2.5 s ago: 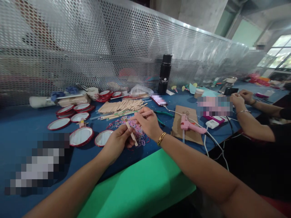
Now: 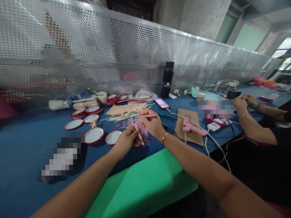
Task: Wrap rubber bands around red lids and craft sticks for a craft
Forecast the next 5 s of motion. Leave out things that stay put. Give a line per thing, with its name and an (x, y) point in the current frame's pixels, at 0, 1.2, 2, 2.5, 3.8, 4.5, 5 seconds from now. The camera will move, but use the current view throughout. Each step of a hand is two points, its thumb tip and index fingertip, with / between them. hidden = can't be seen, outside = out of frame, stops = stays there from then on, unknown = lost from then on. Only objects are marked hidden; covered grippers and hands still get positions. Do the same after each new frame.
right hand: (141, 116)/(140, 118) (143, 115)/(144, 120) (142, 117)/(142, 117) (142, 117)/(144, 119) (142, 117)/(143, 120) (140, 118)/(142, 123) (140, 117)/(142, 123)

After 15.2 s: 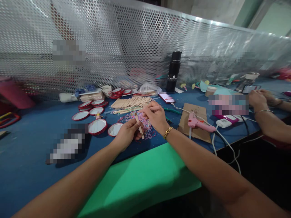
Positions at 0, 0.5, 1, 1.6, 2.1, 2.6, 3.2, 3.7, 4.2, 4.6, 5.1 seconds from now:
pink pen-shaped craft knife: (151, 109) (150, 110) (149, 110) (149, 110) (148, 110) (150, 110) (150, 109) (148, 110) (150, 109) (147, 111) (146, 113)
right hand: (143, 106)/(144, 113) (143, 107)/(145, 112) (143, 107)/(145, 112) (143, 107)/(145, 112) (142, 107)/(144, 112) (142, 106)/(145, 112) (143, 107)/(145, 112) (142, 107)/(145, 112) (143, 105)/(145, 111) (137, 114)/(138, 109) (136, 118)/(137, 111)

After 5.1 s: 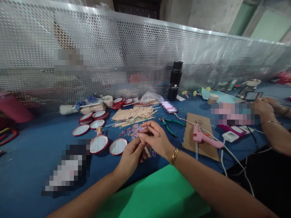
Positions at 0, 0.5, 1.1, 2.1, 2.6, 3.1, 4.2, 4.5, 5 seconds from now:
wooden craft stick: (145, 147) (141, 147) (141, 146) (138, 141) stops
pink pen-shaped craft knife: (151, 130) (152, 129) (151, 135) stops
left hand: (149, 141)/(147, 148) (146, 141)/(145, 152) (145, 141)/(146, 149) (143, 138)/(142, 147) stops
right hand: (140, 136)/(142, 129) (147, 126)/(140, 124) (141, 132)/(141, 132) (140, 134)/(140, 135) (140, 133)/(140, 136) (144, 131)/(142, 133) stops

